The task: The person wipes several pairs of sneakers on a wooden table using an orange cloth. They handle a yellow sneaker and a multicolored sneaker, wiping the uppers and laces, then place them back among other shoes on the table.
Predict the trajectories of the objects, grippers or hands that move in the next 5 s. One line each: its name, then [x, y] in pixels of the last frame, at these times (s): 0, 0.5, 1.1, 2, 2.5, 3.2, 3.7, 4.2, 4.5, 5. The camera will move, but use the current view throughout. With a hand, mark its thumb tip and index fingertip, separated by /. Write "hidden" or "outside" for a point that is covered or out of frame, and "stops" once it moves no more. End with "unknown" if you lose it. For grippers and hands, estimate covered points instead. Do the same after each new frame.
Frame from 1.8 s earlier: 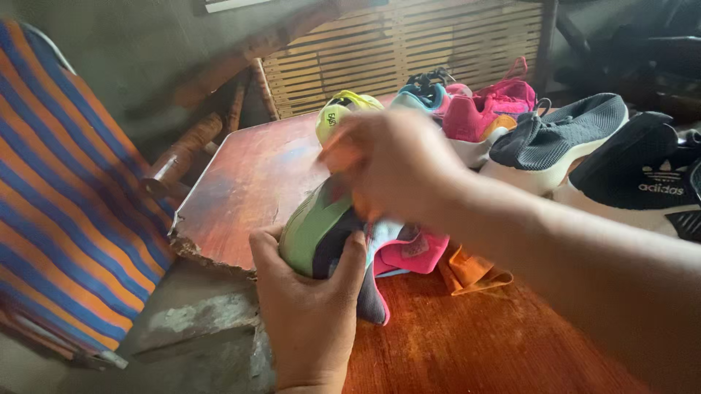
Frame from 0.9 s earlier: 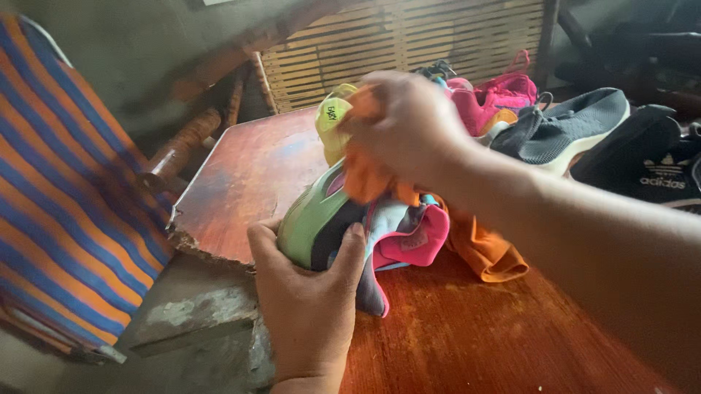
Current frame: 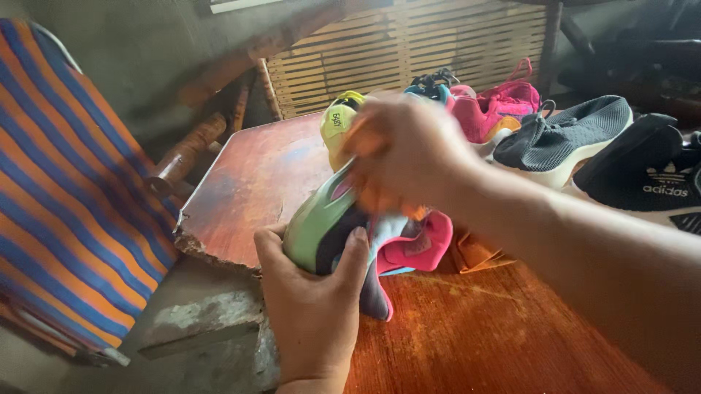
multicolored sneaker with mint green sole: [361, 221] [367, 220] [360, 222] [358, 236] [359, 239] [364, 219] [362, 220] [359, 225] [363, 224] [358, 228]
orange cloth: [389, 197] [445, 197] [380, 189] [370, 214] [342, 197] [426, 199] [417, 206] [392, 208] [404, 211] [391, 207]
right hand: [368, 180]/[356, 156] [404, 136]/[404, 115] [374, 200]/[358, 167] [348, 203]/[336, 176] [335, 204]/[323, 185] [362, 139]/[364, 118] [364, 160]/[360, 136] [343, 196]/[341, 173] [368, 164]/[355, 141] [344, 167]/[350, 167]

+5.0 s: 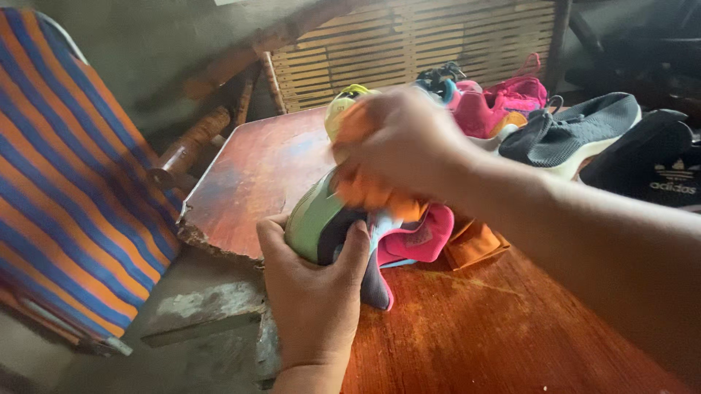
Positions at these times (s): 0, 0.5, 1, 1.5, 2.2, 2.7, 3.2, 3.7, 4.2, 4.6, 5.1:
multicolored sneaker with mint green sole: [361, 219] [368, 208] [386, 151] [367, 208] [365, 205] [369, 210] [369, 199] [361, 203] [358, 199] stops
orange cloth: [394, 199] [438, 188] [301, 229] [431, 192] [445, 187] [329, 204] [452, 177] [442, 202] [444, 203] [446, 213] [435, 237]
left hand: [362, 224]/[312, 224] [363, 220]/[310, 218] [377, 222]/[317, 205] [363, 221]/[310, 220] [361, 223]/[310, 220] [372, 224]/[310, 225] [349, 209]/[286, 194] [357, 227]/[286, 194] [384, 233]/[283, 210] [377, 225]/[294, 227] [374, 235]/[308, 210]
right hand: [347, 158]/[354, 158] [397, 116]/[391, 99] [287, 235]/[278, 212] [362, 122]/[366, 103] [391, 107]/[397, 93] [314, 200]/[307, 167] [405, 105]/[403, 103] [378, 134]/[373, 127] [408, 130]/[413, 119] [406, 162]/[406, 140] [420, 185]/[417, 172]

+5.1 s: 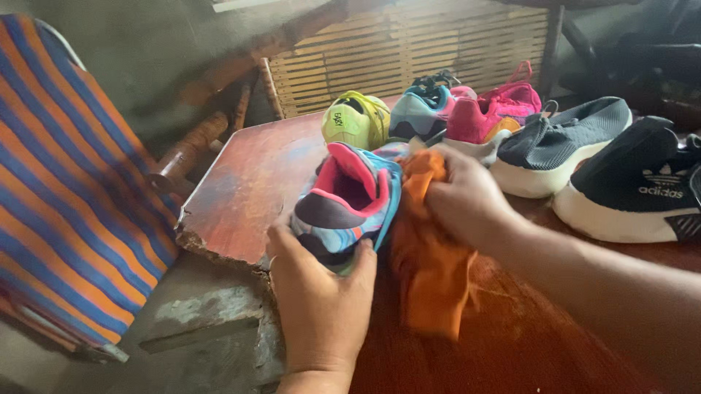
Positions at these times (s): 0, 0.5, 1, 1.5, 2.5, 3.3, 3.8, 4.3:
multicolored sneaker with mint green sole: [353, 199] [345, 203] [337, 200] [324, 194] [326, 173] [316, 181] [327, 199] [323, 192]
orange cloth: [429, 241] [440, 194] [428, 221] [371, 249] [344, 288] [363, 287] [437, 182] [395, 247]
left hand: [369, 239]/[305, 215] [315, 223]/[301, 221] [291, 222]/[285, 216] [288, 219]/[276, 209] [288, 221]/[282, 223] [278, 218]/[277, 222] [273, 226]/[282, 225] [283, 222]/[290, 222]
right hand: [414, 190]/[411, 178] [429, 129]/[417, 112] [398, 158]/[391, 142] [362, 250]/[342, 200] [339, 270]/[300, 229] [350, 260]/[318, 221] [415, 130]/[406, 109] [373, 237]/[341, 192]

